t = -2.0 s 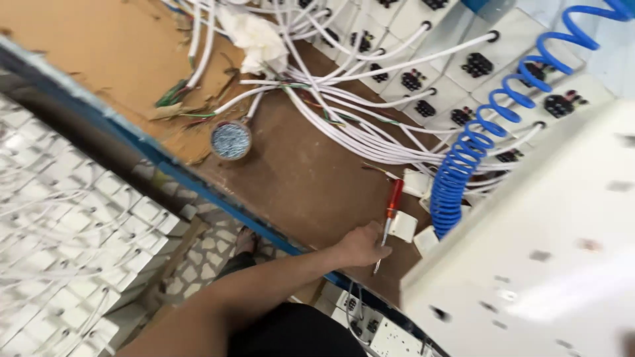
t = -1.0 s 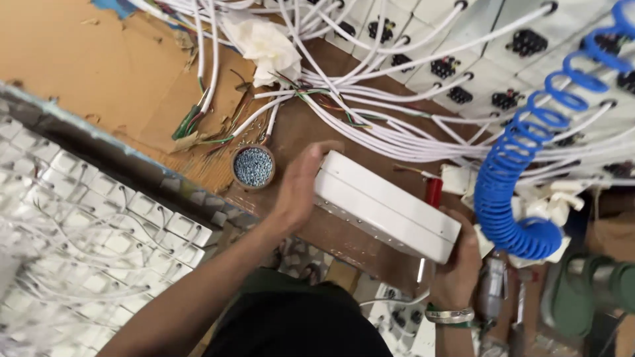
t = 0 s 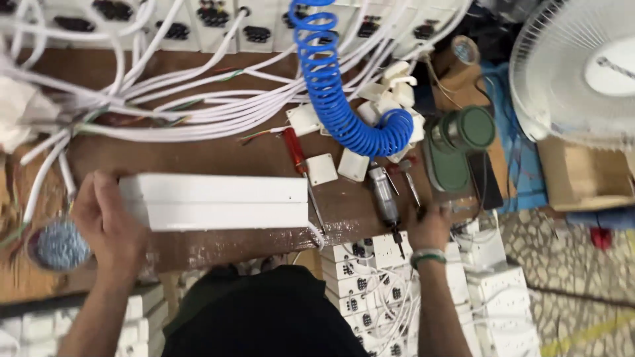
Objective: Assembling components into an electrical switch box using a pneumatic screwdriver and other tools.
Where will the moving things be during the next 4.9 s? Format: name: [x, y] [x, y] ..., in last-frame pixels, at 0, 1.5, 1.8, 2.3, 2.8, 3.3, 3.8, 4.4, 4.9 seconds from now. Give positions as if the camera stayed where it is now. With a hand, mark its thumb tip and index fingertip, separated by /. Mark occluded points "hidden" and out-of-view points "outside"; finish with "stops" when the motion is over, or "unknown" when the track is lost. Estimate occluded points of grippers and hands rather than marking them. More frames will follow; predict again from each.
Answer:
white metal switch box: [216, 202] [203, 191] [201, 195] [200, 193] [205, 193] [167, 220] [228, 193] [231, 184] [234, 186]
red-tipped mallet: [413, 190] [22, 242] [35, 246] [35, 247] [39, 240] [19, 238] [282, 127] [195, 123] [208, 112]
left hand: [107, 175]/[131, 186] [82, 275]/[86, 263] [88, 276]/[93, 266] [91, 278]/[95, 267] [95, 273]/[98, 265] [89, 274]/[116, 242] [270, 193]/[233, 173] [256, 172]/[230, 172] [255, 172]/[231, 172]
right hand: [409, 206]/[421, 198] [137, 225]/[150, 153] [136, 223]/[147, 152] [134, 222]/[146, 151] [134, 220]/[147, 152] [112, 319]/[135, 242] [315, 162]/[310, 150] [235, 125]/[240, 131] [240, 122]/[245, 130]

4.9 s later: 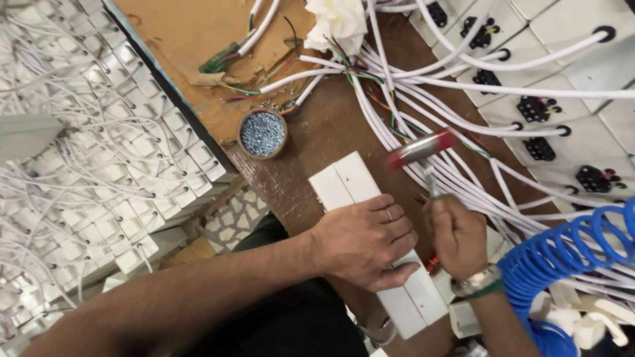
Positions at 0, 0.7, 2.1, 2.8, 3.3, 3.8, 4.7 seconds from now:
white metal switch box: [378, 244] [364, 220] [363, 210] [380, 220] stops
red-tipped mallet: [434, 188] [487, 256] outside hidden hidden hidden [396, 316]
silver pneumatic screwdriver: outside outside outside outside outside [464, 295] [467, 240]
blue coiled air hose: [531, 260] [531, 260] [531, 260] outside outside [620, 101] [586, 74]
small silver screw: hidden hidden hidden hidden hidden [285, 149] [321, 180]
left hand: [412, 270]/[395, 243] [418, 275]/[409, 239] [434, 275]/[439, 257] [254, 149]/[255, 137] [264, 142]/[261, 138] [273, 146]/[279, 144] [305, 174]/[320, 177]
right hand: [434, 206]/[427, 212] [473, 247]/[466, 271] outside outside/[435, 344] outside [468, 259]/[495, 247] [452, 192]/[491, 185]

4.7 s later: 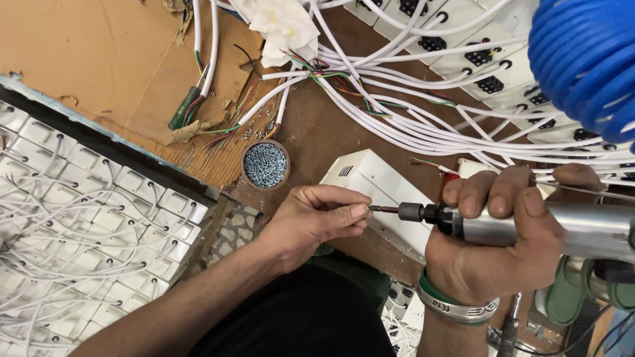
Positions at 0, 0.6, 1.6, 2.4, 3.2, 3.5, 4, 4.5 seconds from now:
white metal switch box: [389, 198] [389, 198] [393, 214] [388, 214] [389, 209] [375, 232] stops
silver pneumatic screwdriver: [541, 226] [500, 190] [464, 181] [460, 180] [468, 182] [474, 179] [474, 176] [470, 176]
blue coiled air hose: [587, 64] [550, 65] [506, 66] [495, 68] [516, 76] [518, 82] [517, 73] [520, 77]
small silver screw: [369, 207] [367, 181] hidden hidden hidden hidden hidden hidden
left hand: [355, 208]/[364, 203] [365, 191]/[372, 148] [374, 189]/[365, 177] [374, 186]/[363, 174] [377, 191]/[372, 169] [475, 213]/[439, 161] [452, 208]/[437, 168] [457, 206]/[430, 162]
right hand: [528, 198]/[553, 181] [448, 167]/[520, 135] [410, 163]/[424, 140] [409, 162]/[415, 147] [412, 160]/[422, 138] [420, 163]/[427, 140] [449, 175]/[440, 143] [444, 174]/[441, 138]

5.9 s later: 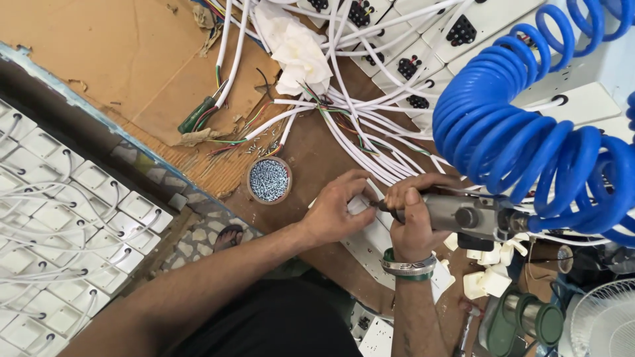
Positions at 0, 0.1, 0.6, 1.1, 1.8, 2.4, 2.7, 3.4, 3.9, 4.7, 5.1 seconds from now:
white metal switch box: [377, 236] [376, 236] [384, 237] [384, 238] [384, 238] [384, 238] [384, 238] [384, 238] [374, 229] [366, 223] [369, 228]
silver pneumatic screwdriver: [451, 213] [455, 212] [497, 233] outside outside outside outside outside [551, 312] [515, 301] [538, 319]
blue coiled air hose: [501, 139] [499, 140] [533, 141] [559, 250] [600, 312] outside outside [620, 292] [590, 241] [570, 244] [585, 257]
small silver screw: hidden hidden hidden hidden [323, 218] [455, 335] [449, 333] [469, 340] [458, 300] [460, 302] [462, 304]
left hand: [372, 214]/[371, 200] [373, 214]/[371, 200] [367, 216]/[363, 175] [274, 178]/[269, 177] [316, 225]/[319, 213] [447, 342]/[454, 331] [441, 339]/[444, 330] [443, 333]/[461, 301] [444, 301]/[458, 268] stops
right hand: [410, 191]/[421, 178] [413, 192]/[425, 180] [462, 210]/[491, 190] [510, 330]/[529, 323] outside outside outside/[581, 353] outside/[558, 339] [516, 296]/[519, 275] [477, 287]/[483, 274] [498, 301]/[504, 283]

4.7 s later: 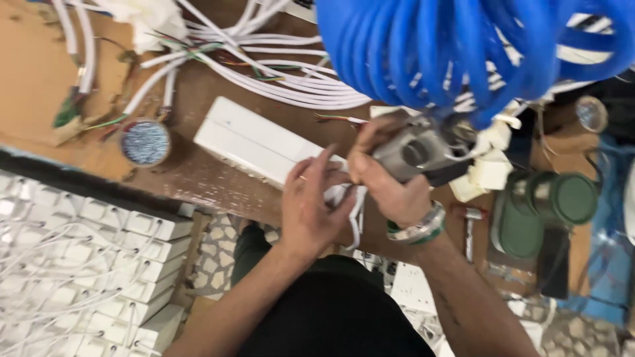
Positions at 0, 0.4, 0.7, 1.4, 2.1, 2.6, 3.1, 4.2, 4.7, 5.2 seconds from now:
silver pneumatic screwdriver: [409, 154] [429, 161] [431, 158] [432, 156] [456, 160] [491, 245] [463, 224] outside hidden hidden
blue coiled air hose: [437, 50] [451, 52] [454, 46] [451, 50] [446, 52] [485, 166] [421, 134] [553, 238] hidden hidden
white square cover plate: [385, 171] [385, 171] [385, 171] [385, 171] [385, 171] [385, 171] [385, 171] [410, 197] hidden hidden
white square cover plate: [415, 181] [415, 181] [415, 181] [415, 181] [415, 181] [415, 181] [415, 181] [444, 195] [444, 177] [444, 159]
left hand: [354, 190]/[334, 146] [355, 192]/[336, 147] [355, 190]/[336, 145] [354, 191]/[335, 145] [347, 200]/[336, 157] outside outside [437, 208]/[452, 196] [505, 146]/[514, 125] [481, 128]/[478, 119]
right hand: [355, 157]/[362, 139] [368, 160]/[381, 139] [370, 158]/[376, 138] [368, 158]/[380, 144] [390, 170]/[395, 157] [458, 239]/[475, 234] [447, 224]/[474, 225] [557, 350]/[564, 344] unknown

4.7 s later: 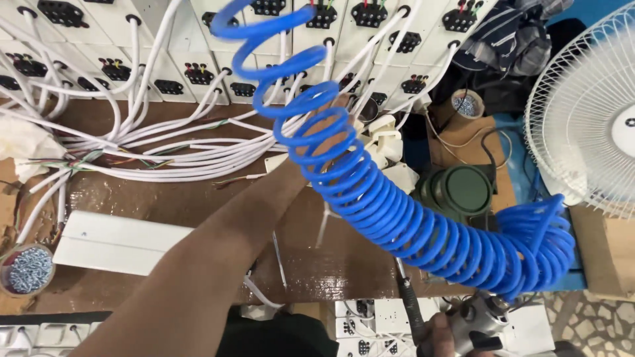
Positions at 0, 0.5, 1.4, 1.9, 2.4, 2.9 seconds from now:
white metal switch box: [139, 246] [139, 246] [139, 246] [162, 240] [169, 288] [151, 270]
blue coiled air hose: hidden hidden [271, 167] [277, 149] stops
white square cover plate: [321, 188] [310, 171] [292, 158] hidden hidden hidden
left hand: [348, 142]/[351, 119] [330, 132]/[328, 124] [86, 147]/[100, 132] outside/[10, 222] [56, 332]/[82, 289] [55, 311]/[46, 252]

